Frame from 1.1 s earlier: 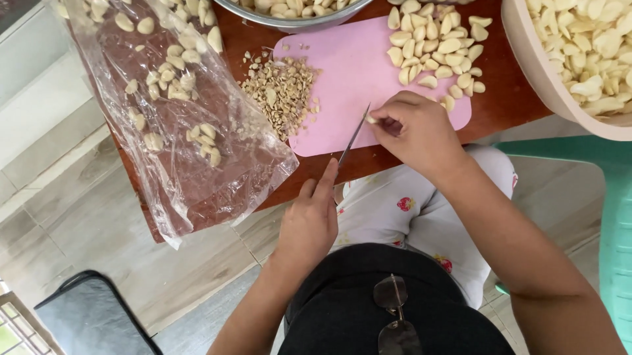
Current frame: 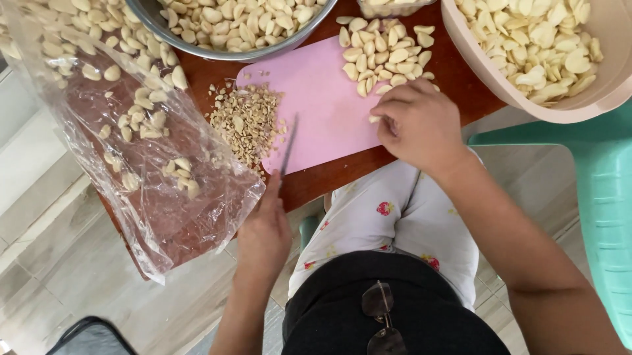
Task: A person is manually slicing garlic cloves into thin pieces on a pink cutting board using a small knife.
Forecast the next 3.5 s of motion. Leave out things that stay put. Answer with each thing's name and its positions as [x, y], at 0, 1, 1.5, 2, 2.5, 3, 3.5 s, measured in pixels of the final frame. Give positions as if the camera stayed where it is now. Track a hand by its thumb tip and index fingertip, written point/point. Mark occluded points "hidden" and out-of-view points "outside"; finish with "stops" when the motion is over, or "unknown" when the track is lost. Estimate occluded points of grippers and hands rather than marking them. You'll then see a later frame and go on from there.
small knife with dark green handle: [286, 160] [298, 166] [308, 168] [313, 171] [311, 167] [284, 134] [285, 126]
peeled garlic clove: [375, 118] [361, 122] [329, 144] [329, 145] [331, 145] [320, 156] [320, 159]
left hand: [280, 209]/[279, 176] [290, 211]/[291, 179] [296, 217]/[297, 184] [300, 222]/[302, 187] [296, 217]/[299, 181] [304, 177]/[286, 155] [306, 171]/[277, 143]
right hand: [381, 124]/[380, 115] [364, 132]/[364, 114] [333, 151]/[326, 146] [332, 149]/[327, 142] [336, 150]/[330, 137] [320, 160]/[321, 145] [324, 165]/[317, 148]

